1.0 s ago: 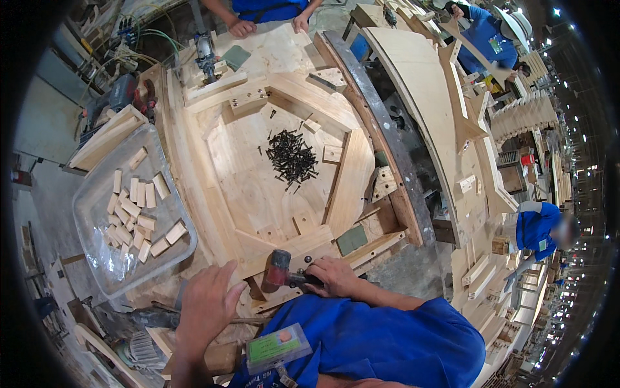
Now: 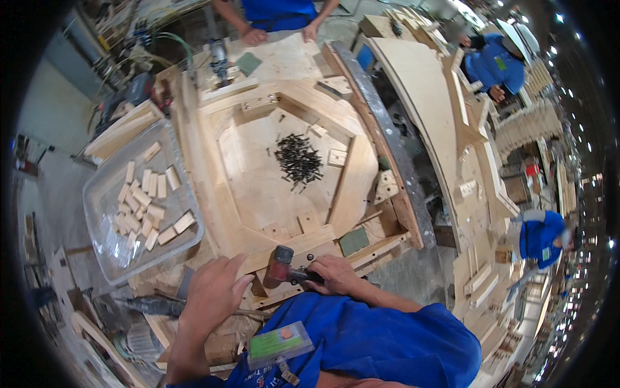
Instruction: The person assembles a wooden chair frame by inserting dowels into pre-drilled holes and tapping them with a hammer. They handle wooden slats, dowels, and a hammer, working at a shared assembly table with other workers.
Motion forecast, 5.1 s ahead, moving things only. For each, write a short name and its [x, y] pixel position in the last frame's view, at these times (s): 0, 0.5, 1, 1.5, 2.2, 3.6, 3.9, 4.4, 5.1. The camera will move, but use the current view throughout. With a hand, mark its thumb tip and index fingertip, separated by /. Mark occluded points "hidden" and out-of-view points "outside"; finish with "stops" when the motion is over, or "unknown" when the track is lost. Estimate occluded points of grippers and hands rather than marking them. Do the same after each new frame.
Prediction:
red-headed mallet with dark handle: [290, 273] [293, 266] [292, 262] [290, 262] [291, 263] [289, 262] [290, 261] [295, 253] [295, 260]
left hand: [250, 282]/[244, 259] [253, 275]/[245, 258] [253, 271]/[243, 255] [254, 272]/[245, 255] [253, 272]/[244, 253] [253, 269]/[244, 251] [257, 267]/[246, 248] [257, 257]/[244, 246] [256, 266]/[249, 252]
right hand: [308, 282]/[312, 270] [311, 278]/[314, 265] [308, 276]/[312, 262] [309, 276]/[312, 263] [308, 276]/[312, 264] [308, 277]/[312, 263] [308, 275]/[313, 260] [310, 266]/[316, 255] [312, 275]/[313, 263]

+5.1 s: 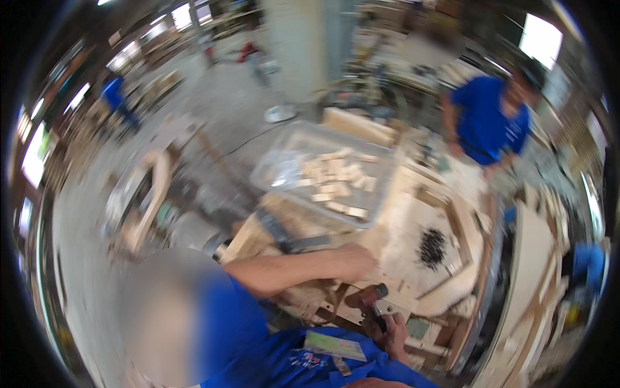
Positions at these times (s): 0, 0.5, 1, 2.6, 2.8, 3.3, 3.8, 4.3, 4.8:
red-headed mallet with dark handle: [372, 307] [360, 311] [354, 306] [355, 304] [354, 304] [355, 305] stops
left hand: [361, 280]/[365, 269] [356, 282]/[362, 269] [340, 281]/[346, 270] [343, 274]/[347, 261] [339, 275]/[344, 262] [344, 279]/[349, 265] [342, 283]/[349, 271] [345, 287]/[352, 273] [347, 289]/[352, 274]
right hand: [371, 326]/[381, 319] [367, 330]/[373, 319] [355, 318]/[368, 312] [352, 314]/[368, 309] [350, 315]/[366, 309] [354, 316]/[369, 311] [358, 319]/[371, 314] stops

